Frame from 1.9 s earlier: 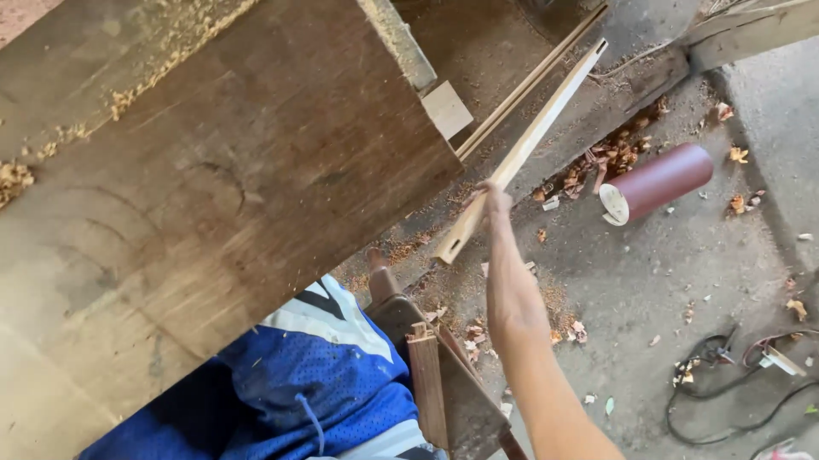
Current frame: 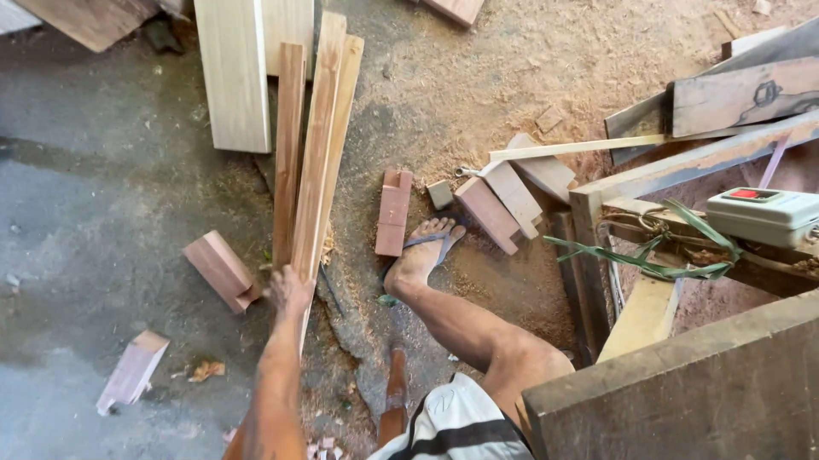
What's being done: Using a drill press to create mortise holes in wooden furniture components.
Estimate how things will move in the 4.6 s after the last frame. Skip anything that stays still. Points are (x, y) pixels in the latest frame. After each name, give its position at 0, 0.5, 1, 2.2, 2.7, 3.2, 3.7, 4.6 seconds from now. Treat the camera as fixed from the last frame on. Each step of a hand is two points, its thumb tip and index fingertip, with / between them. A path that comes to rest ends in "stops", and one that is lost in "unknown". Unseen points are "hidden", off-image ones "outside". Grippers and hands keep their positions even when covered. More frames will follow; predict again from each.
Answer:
long yellowish wooden rail with mortise slots: (317, 172) (271, 194) hidden outside outside outside outside outside
left hand: (311, 279)/(279, 265) (289, 301)/(254, 284) unknown

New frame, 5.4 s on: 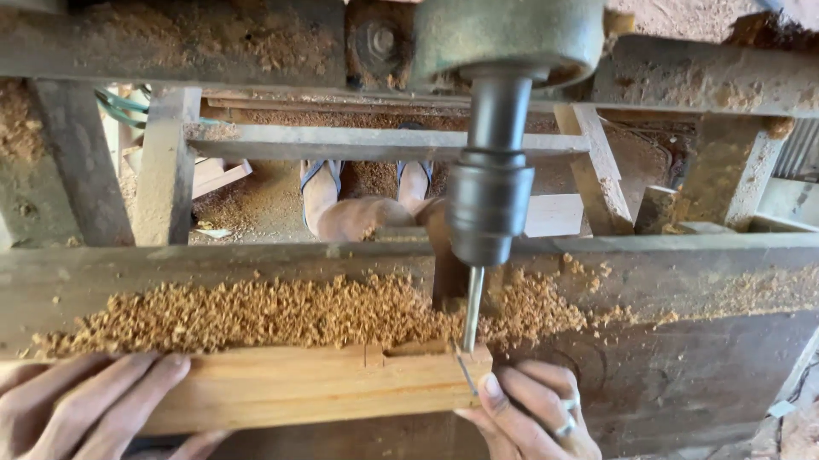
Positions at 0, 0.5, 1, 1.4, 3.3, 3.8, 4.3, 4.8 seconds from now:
long yellowish wooden rail with mortise slots: (237, 388) (244, 402) (238, 404) (239, 396) (481, 403) (435, 417) (399, 428) (241, 405)
left hand: (209, 415)/(179, 366) (226, 431)/(189, 379) stops
right hand: (457, 403)/(485, 383) (460, 419)/(488, 399) (460, 416)/(484, 395) (462, 408)/(485, 387) outside/(508, 454) unknown

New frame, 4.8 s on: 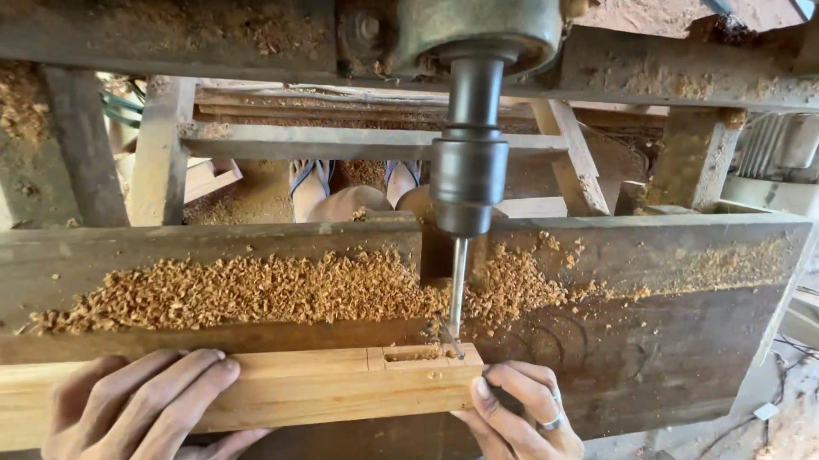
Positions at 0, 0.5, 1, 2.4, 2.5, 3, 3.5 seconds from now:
long yellowish wooden rail with mortise slots: (243, 390) (246, 373) (257, 365) stops
left hand: (257, 404)/(223, 360) (251, 407)/(220, 353) (253, 400)/(220, 346) (248, 399)/(206, 350) (246, 402)/(206, 350) (264, 393)/(219, 337) (247, 392)/(213, 340)
right hand: (452, 404)/(477, 385) (453, 386)/(474, 368) (453, 378)/(476, 358) (447, 387)/(466, 359) (447, 389)/(466, 359) (455, 367)/(477, 352) (456, 379)/(478, 361)

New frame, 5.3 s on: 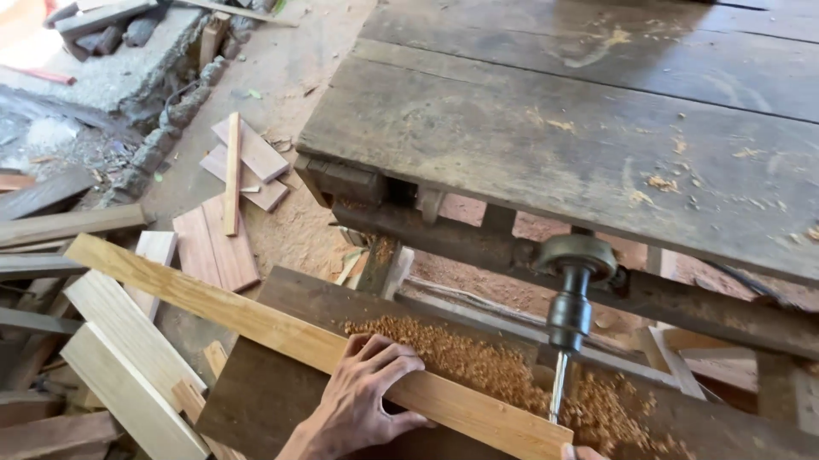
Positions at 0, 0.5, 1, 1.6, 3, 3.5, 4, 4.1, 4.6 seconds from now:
long yellowish wooden rail with mortise slots: (307, 342) (394, 408) (364, 405) outside outside outside outside outside outside
left hand: (431, 426)/(420, 368) outside/(424, 443) outside/(425, 427) (365, 451)/(343, 384) (531, 458)/(536, 434) (536, 451)/(539, 431) (531, 452)/(541, 430) stops

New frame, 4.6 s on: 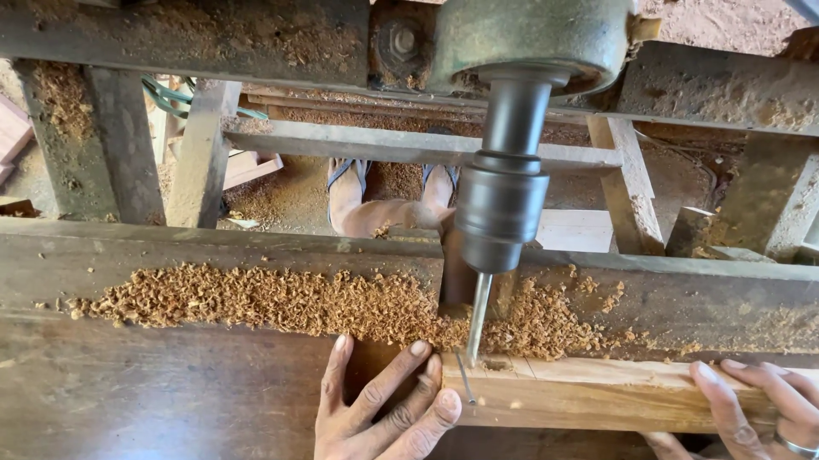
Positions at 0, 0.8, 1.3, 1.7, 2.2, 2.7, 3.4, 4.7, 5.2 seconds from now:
long yellowish wooden rail with mortise slots: (630, 395) (634, 400) (619, 415) (622, 405) (618, 399) (611, 394) (619, 394) (630, 405) (631, 406)
left hand: (441, 423)/(454, 390) (450, 413)/(453, 389) (437, 428)/(437, 407) (431, 430)/(442, 402) (432, 424)/(441, 396) (435, 411)/(444, 393) (435, 415)/(444, 385) (442, 438)/(448, 405) (441, 428)/(450, 403)
right hand: (649, 417)/(699, 370) (649, 429)/(702, 371) (630, 437)/(682, 390) (637, 438)/(686, 384) (635, 426)/(691, 377) (646, 425)/(683, 364) (636, 421)/(696, 371) (641, 431)/(692, 379) (631, 420)/(697, 379)

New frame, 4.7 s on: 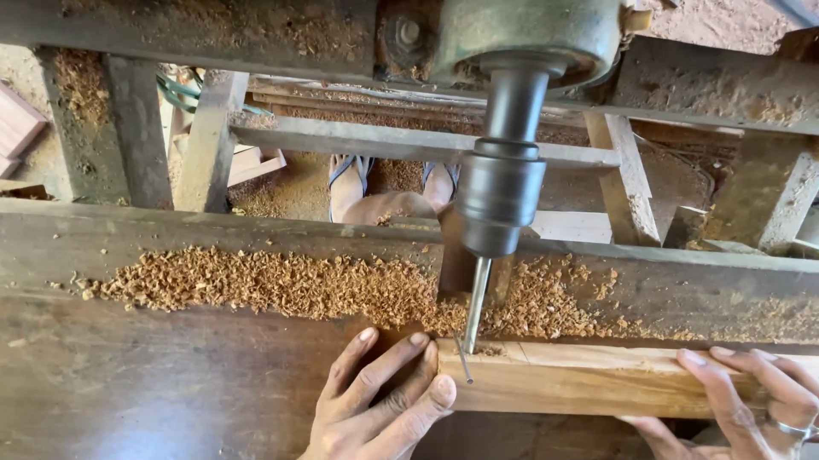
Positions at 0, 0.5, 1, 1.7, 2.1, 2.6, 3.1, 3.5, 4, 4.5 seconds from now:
long yellowish wooden rail with mortise slots: (627, 381) (628, 381) (627, 384) (642, 376) (648, 379) (630, 380) (635, 368) (683, 416) outside outside
left hand: (443, 410)/(448, 377) (441, 400)/(450, 374) (445, 395)/(453, 374) (449, 383)/(448, 360) (448, 388)/(450, 364) (429, 388)/(426, 363) (450, 383)/(454, 364) (443, 409)/(444, 381) outside outside
right hand: (640, 413)/(689, 360) (629, 400)/(694, 358) (638, 410)/(694, 356) (623, 412)/(685, 359) (642, 414)/(699, 362) (607, 412)/(668, 361) (628, 408)/(683, 351) (626, 436)/(698, 384) outside outside

